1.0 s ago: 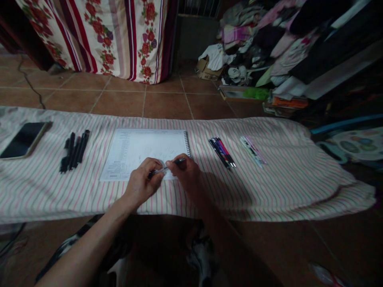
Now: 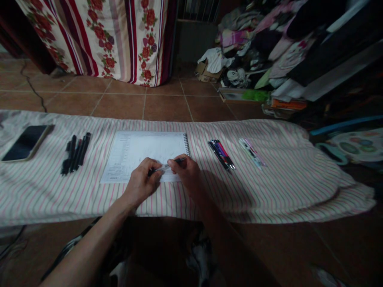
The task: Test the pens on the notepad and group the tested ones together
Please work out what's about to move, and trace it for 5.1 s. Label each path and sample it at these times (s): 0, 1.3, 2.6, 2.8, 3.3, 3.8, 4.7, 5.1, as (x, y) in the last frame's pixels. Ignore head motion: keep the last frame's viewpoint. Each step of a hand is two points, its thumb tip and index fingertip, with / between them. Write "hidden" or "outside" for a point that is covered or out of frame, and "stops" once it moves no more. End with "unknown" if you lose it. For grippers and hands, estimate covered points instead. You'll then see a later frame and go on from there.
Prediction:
clear pen with black grip: (166, 166) (164, 167) (163, 169) (161, 169) (162, 166) (161, 168) (159, 171) (157, 171)
right hand: (169, 160)/(173, 164) (165, 161)/(170, 164) (165, 163)/(170, 165) (164, 164)/(169, 165) (166, 162)/(170, 163) (165, 164)/(169, 164) (163, 171)/(166, 170) (161, 168)/(165, 178)

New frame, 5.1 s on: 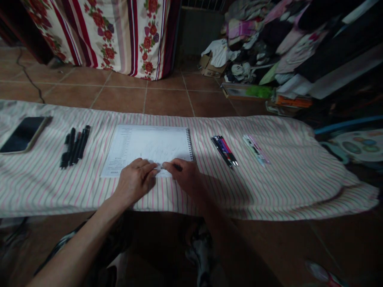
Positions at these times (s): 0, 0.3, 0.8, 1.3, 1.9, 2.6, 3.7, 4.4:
clear pen with black grip: (159, 167) (159, 165) (159, 167) (158, 166) (163, 156) (154, 157) stops
left hand: (157, 170)/(158, 168) (156, 168)/(157, 167) (157, 170)/(158, 169) (157, 169)/(157, 166) (152, 161)/(152, 153) (152, 156)/(152, 157) (151, 158)/(152, 161) (150, 157)/(150, 161)
right hand: (164, 163)/(167, 173) (167, 164)/(166, 163) (166, 162)/(169, 173) (163, 168)/(162, 167) (167, 160)/(166, 158) (167, 162)/(166, 158) (163, 162)/(165, 163) (162, 165)/(163, 163)

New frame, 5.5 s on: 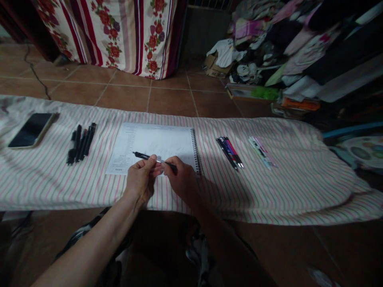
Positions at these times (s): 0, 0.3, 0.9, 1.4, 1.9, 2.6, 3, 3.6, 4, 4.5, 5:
right hand: (164, 164)/(165, 166) (165, 160)/(165, 163) (167, 159)/(166, 161) (167, 165)/(166, 161) (167, 163)/(166, 164) (167, 165)/(167, 165) (167, 163)/(169, 156) (164, 166)/(168, 153) (170, 160)/(167, 158) (171, 160)/(168, 162) (168, 165)/(167, 165)

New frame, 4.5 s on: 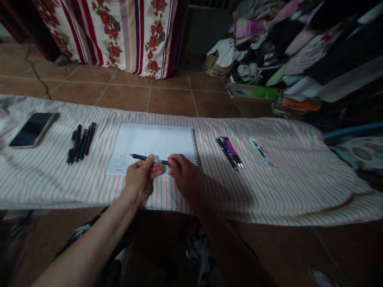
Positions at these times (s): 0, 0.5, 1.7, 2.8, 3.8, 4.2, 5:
clear pen with black grip: (154, 159) (157, 160) (157, 159) (161, 162) (171, 157) (171, 160) (170, 162)
left hand: (154, 156)/(154, 163) (153, 155)/(154, 162) (156, 158)/(155, 162) (158, 161)/(158, 164) (164, 159)/(170, 162) (164, 165)/(162, 156) (172, 163)/(174, 169)
right hand: (171, 159)/(168, 161) (168, 164)/(167, 164) (170, 159)/(170, 167) (171, 161)/(170, 171) (172, 158)/(171, 154) (173, 160)/(173, 162) (174, 156)/(167, 151)

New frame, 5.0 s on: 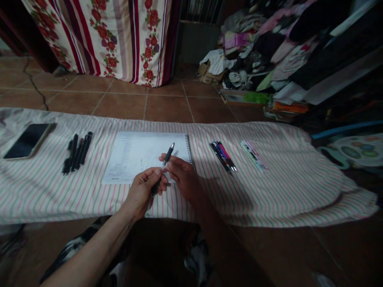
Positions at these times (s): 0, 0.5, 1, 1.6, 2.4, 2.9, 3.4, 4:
left hand: (165, 170)/(168, 175) (166, 173)/(164, 171) (167, 173)/(168, 174) (168, 175)/(169, 177) (167, 173)/(168, 180) stops
right hand: (167, 163)/(161, 158) (164, 164)/(166, 165) (176, 157)/(169, 150) (170, 161)/(174, 162) (178, 156)/(171, 154) (172, 160)/(175, 161) (173, 161)/(175, 161) (177, 158)/(172, 155)

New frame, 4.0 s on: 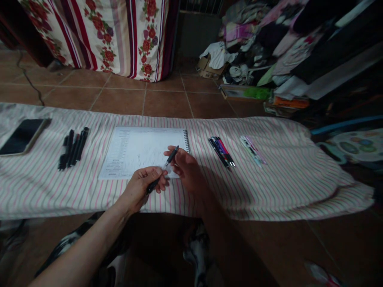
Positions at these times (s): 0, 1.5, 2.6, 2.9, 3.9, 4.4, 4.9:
left hand: (165, 169)/(167, 178) (163, 169)/(166, 177) (165, 170)/(167, 170) (166, 172)/(167, 169) (164, 170)/(165, 166) (165, 170)/(163, 170) (165, 170)/(164, 172)

